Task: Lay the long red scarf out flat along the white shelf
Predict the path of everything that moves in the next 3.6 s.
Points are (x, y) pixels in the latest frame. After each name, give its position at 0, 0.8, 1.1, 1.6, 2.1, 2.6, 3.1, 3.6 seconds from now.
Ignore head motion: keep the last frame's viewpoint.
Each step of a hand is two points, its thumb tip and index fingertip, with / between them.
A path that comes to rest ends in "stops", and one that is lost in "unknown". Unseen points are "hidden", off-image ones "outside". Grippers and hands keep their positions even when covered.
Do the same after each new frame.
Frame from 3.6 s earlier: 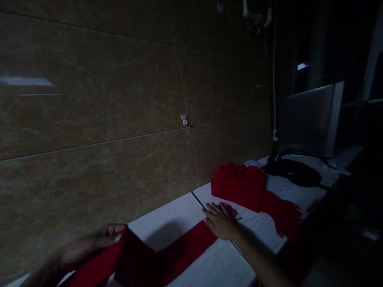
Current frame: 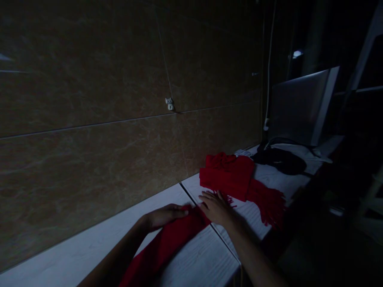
long red fringed scarf: (165, 243) (166, 247) (166, 251) (168, 252) (167, 242) (166, 242) (164, 241) (165, 249)
left hand: (190, 215)/(193, 220) (186, 207)/(185, 215) (182, 215)/(181, 220) (188, 210)/(185, 221) (186, 204)/(184, 212) (186, 201)/(185, 206) (185, 205)/(193, 213) (184, 215)/(187, 221)
right hand: (200, 204)/(197, 198) (202, 204)/(198, 199) (195, 206)/(191, 199) (197, 207)/(190, 204) (190, 207)/(186, 199) (194, 207)/(188, 198) (195, 227)/(191, 198) (209, 226)/(196, 206)

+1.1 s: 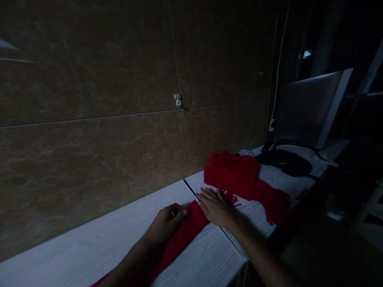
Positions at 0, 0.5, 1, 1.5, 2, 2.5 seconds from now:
long red fringed scarf: (171, 245) (172, 246) (171, 236) (170, 235) (168, 235) (169, 243)
left hand: (189, 210)/(187, 215) (194, 206)/(190, 216) (192, 199)/(189, 207) (192, 197)/(191, 202) (191, 201)/(199, 208) (191, 210)/(193, 217)
right hand: (200, 202)/(196, 195) (202, 204)/(195, 200) (195, 203)/(191, 195) (199, 203)/(193, 194) (200, 222)/(196, 194) (214, 222)/(201, 203)

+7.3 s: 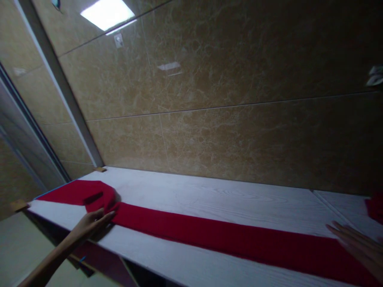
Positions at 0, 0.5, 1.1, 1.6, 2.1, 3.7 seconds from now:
long red fringed scarf: (180, 228) (175, 225) (211, 224) stops
left hand: (116, 214)/(114, 216) (119, 216)/(105, 223) (150, 212)/(158, 205) (193, 248)/(204, 223) (225, 248)/(233, 225) (239, 268)/(235, 224)

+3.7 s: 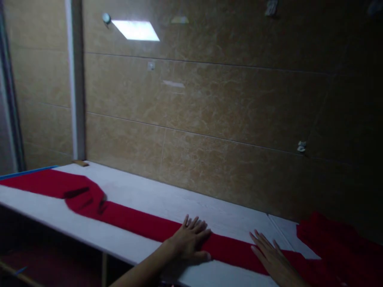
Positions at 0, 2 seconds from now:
right hand: (251, 250)/(247, 235) (281, 245)/(275, 238)

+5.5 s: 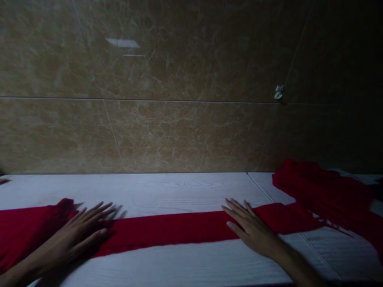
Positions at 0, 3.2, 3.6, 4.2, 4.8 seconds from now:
long red fringed scarf: (144, 232) hidden (134, 229) (138, 231) (144, 231)
right hand: (226, 223)/(219, 208) (223, 228)/(215, 213) (221, 229)/(215, 213) (198, 233)/(192, 215) (202, 227)/(192, 214)

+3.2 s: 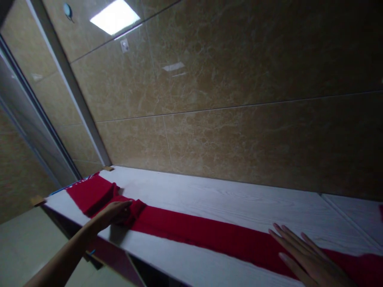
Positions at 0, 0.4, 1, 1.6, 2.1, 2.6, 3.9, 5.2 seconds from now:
long red fringed scarf: hidden (181, 225) (184, 228) (189, 230) (185, 231) (184, 230) (205, 234) (205, 234)
right hand: (280, 260)/(267, 237) (278, 260)/(266, 236) (246, 253)/(237, 230) (250, 248)/(237, 229) (251, 249)/(239, 230) (251, 250)/(239, 230) (208, 244)/(207, 222) (288, 255)/(277, 228)

